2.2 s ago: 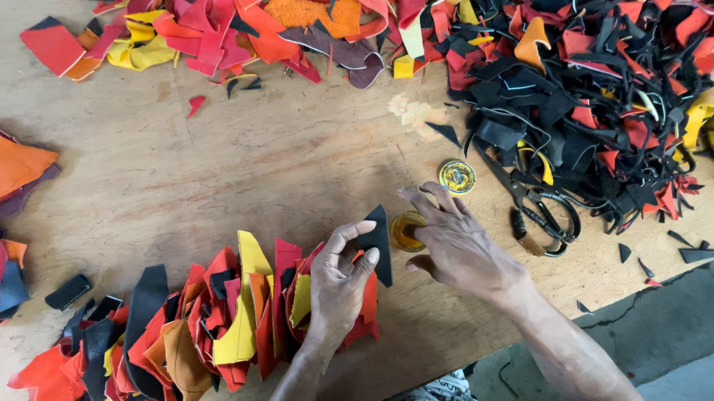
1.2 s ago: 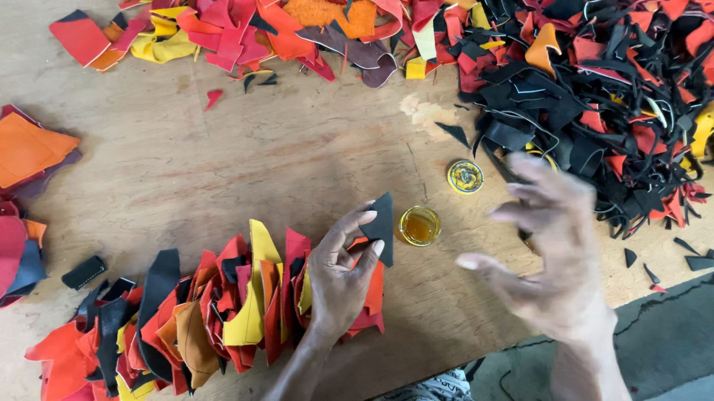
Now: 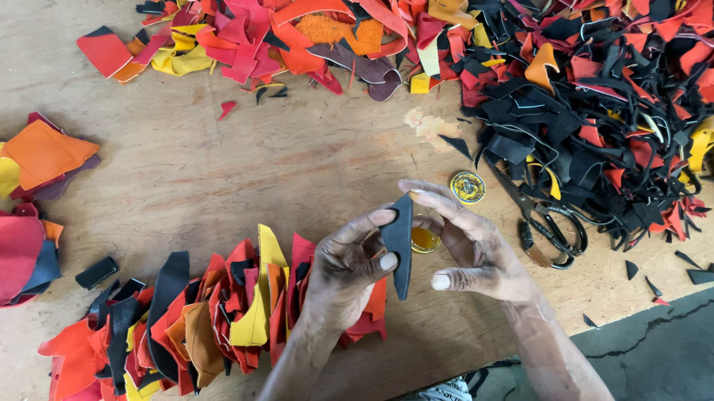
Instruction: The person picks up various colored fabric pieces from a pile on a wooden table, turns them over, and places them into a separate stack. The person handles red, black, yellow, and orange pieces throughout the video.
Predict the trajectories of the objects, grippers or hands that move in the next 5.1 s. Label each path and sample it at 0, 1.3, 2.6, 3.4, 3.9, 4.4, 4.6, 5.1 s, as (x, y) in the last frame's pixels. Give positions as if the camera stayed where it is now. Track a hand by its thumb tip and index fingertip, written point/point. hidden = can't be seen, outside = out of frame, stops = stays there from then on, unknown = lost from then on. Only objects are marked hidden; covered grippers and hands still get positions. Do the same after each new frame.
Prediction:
large black triangular leather piece: (399, 241) (376, 217) (365, 246) (391, 166) (414, 125) (412, 137) (417, 141) (416, 130)
left hand: (392, 265)/(385, 219) (375, 239)/(372, 196) (381, 271)/(387, 221) (379, 233)/(381, 216) (405, 172)/(403, 158) (412, 171)/(405, 152) (414, 178)/(411, 156) (388, 176)/(383, 174)
right hand: (431, 288)/(411, 197) (402, 281)/(400, 236) (420, 229)/(403, 189) (421, 258)/(441, 193) (438, 183)/(449, 124) (435, 186)/(438, 131) (435, 187)/(438, 133) (449, 210)/(445, 152)

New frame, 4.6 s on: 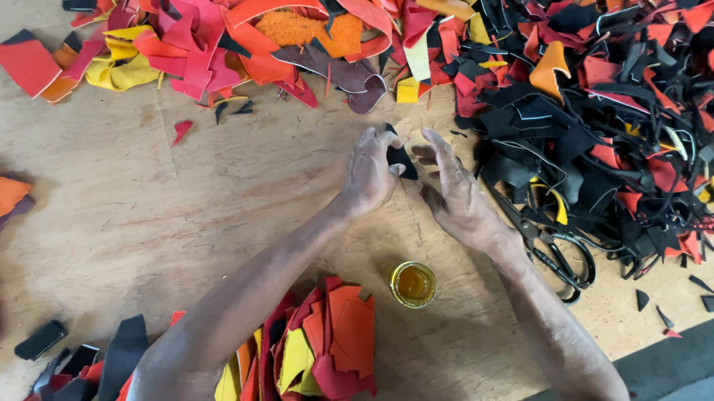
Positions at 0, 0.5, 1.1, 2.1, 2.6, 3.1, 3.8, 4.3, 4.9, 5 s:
large black triangular leather piece: (399, 155) (399, 172) stops
orange-red notched leather piece: (351, 329) (351, 329) (351, 329) (348, 275) (354, 251) (371, 282) (357, 277) (344, 252) (350, 282) (352, 285)
left hand: (399, 169)/(396, 144) (369, 174)/(363, 170) (356, 298)/(358, 238) (356, 268)/(358, 252) (358, 252)/(370, 212) (367, 271)/(381, 215) (354, 250)/(368, 195) (345, 225)/(352, 169) (350, 242)/(363, 185) (353, 244)/(366, 188)
right hand: (423, 191)/(428, 128) (438, 241)/(435, 175) (406, 282)/(402, 192) (446, 296)/(422, 256) (438, 309)/(455, 265) (404, 345)/(428, 236) (387, 335)/(388, 239) (383, 328)/(370, 284) (414, 250)/(399, 206) (418, 258)/(392, 231)

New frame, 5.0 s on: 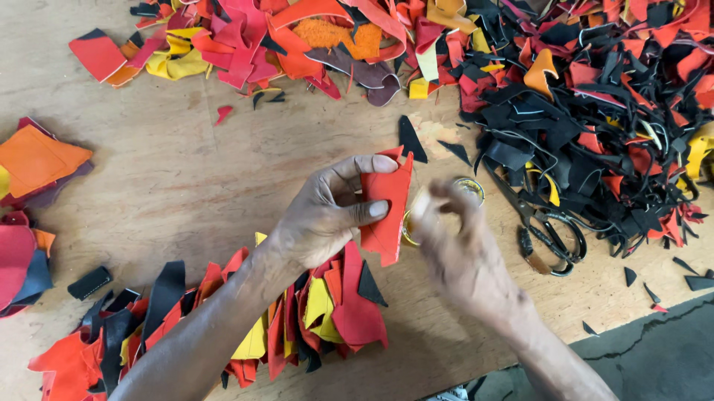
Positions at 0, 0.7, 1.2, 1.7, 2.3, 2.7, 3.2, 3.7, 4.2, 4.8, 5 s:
orange-red notched leather piece: (386, 205) (398, 221) (372, 172) (386, 152) (402, 151) (405, 149) (403, 143) stops
small black triangular leather piece: (369, 286) (369, 286) (369, 286) (369, 286) (369, 286) (369, 286) (369, 286) (369, 286) (369, 286) (382, 255) (383, 224)
left hand: (378, 209)/(388, 168) (389, 231)/(400, 188) (369, 186)/(363, 144) (377, 202)/(382, 178) (394, 178)/(387, 160) (399, 176)/(389, 156) (392, 181)/(380, 152) (368, 295)/(375, 262) (367, 312)/(371, 274) (379, 268)/(376, 234) (374, 233)/(364, 208)
right hand: (428, 236)/(408, 204) (427, 221)/(426, 168) (414, 291)/(391, 275) (466, 231)/(481, 189) (466, 226)/(481, 183) (463, 226)/(475, 183) (446, 250)/(448, 199) (437, 279)/(424, 233) (432, 264)/(419, 240) (449, 270)/(445, 236) (469, 245)/(497, 191)

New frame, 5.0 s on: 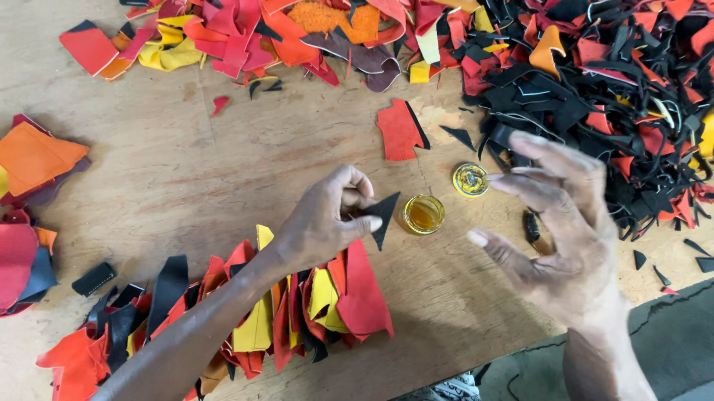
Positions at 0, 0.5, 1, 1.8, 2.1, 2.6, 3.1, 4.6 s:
small black triangular leather piece: (382, 216) (386, 208) (398, 214) (397, 205) (395, 200) (396, 193) (395, 191) (392, 159)
left hand: (374, 225)/(364, 199) (378, 211)/(385, 176) (386, 216)/(395, 180) (382, 208)/(391, 176) (381, 209)/(390, 169) (383, 220)/(392, 165) (381, 218)/(388, 163) (378, 179)/(389, 156)
right hand: (469, 235)/(497, 181) (426, 278)/(427, 181) (421, 279)/(427, 177) (412, 279)/(419, 193) (418, 276)/(422, 203) (412, 268)/(408, 218) (418, 268)/(393, 248) (464, 223)/(474, 181)

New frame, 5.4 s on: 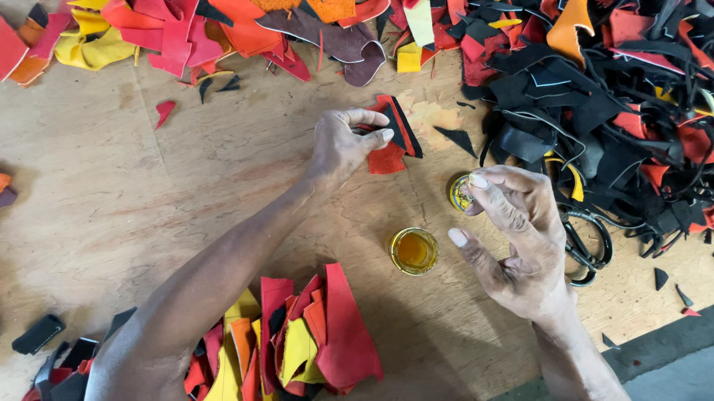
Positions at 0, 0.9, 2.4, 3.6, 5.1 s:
small black triangular leather piece: (390, 125) (389, 133) (365, 194) stops
long crimson leather piece: (346, 335) (346, 335) (342, 297) (300, 343) (307, 393)
left hand: (389, 134)/(386, 121) (390, 134)/(377, 119) (336, 222)/(333, 217) (327, 238)/(328, 186) (348, 255)/(345, 165)
right hand: (454, 233)/(473, 185) (438, 258)/(460, 195) (413, 259)/(403, 220) (407, 330)/(414, 242) (380, 331)/(371, 261)

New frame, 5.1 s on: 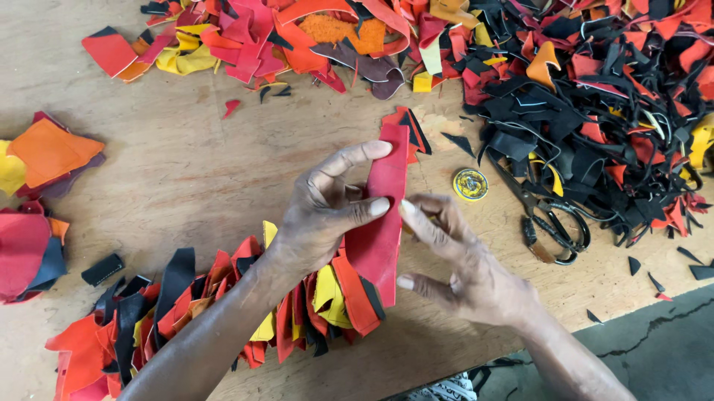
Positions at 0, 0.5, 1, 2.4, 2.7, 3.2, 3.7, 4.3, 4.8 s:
long crimson leather piece: (378, 217) (386, 230) (390, 255) (370, 207) (377, 219) (374, 214) (385, 240) (380, 242) (374, 232)
left hand: (382, 209)/(382, 151) (387, 222)/(394, 162) (392, 244)/(404, 180) (371, 199)/(374, 144) (379, 212)/(386, 154) (375, 206)/(379, 151) (386, 228)/(398, 172) (383, 234)/(393, 180) (376, 223)/(380, 182)
right hand: (401, 286)/(399, 210) (418, 240)/(413, 195) (421, 226)/(434, 173) (396, 304)/(373, 279) (409, 269)/(390, 239) (418, 264)/(403, 240) (420, 238)/(407, 203) (437, 217)/(456, 162) (447, 249)/(424, 222)

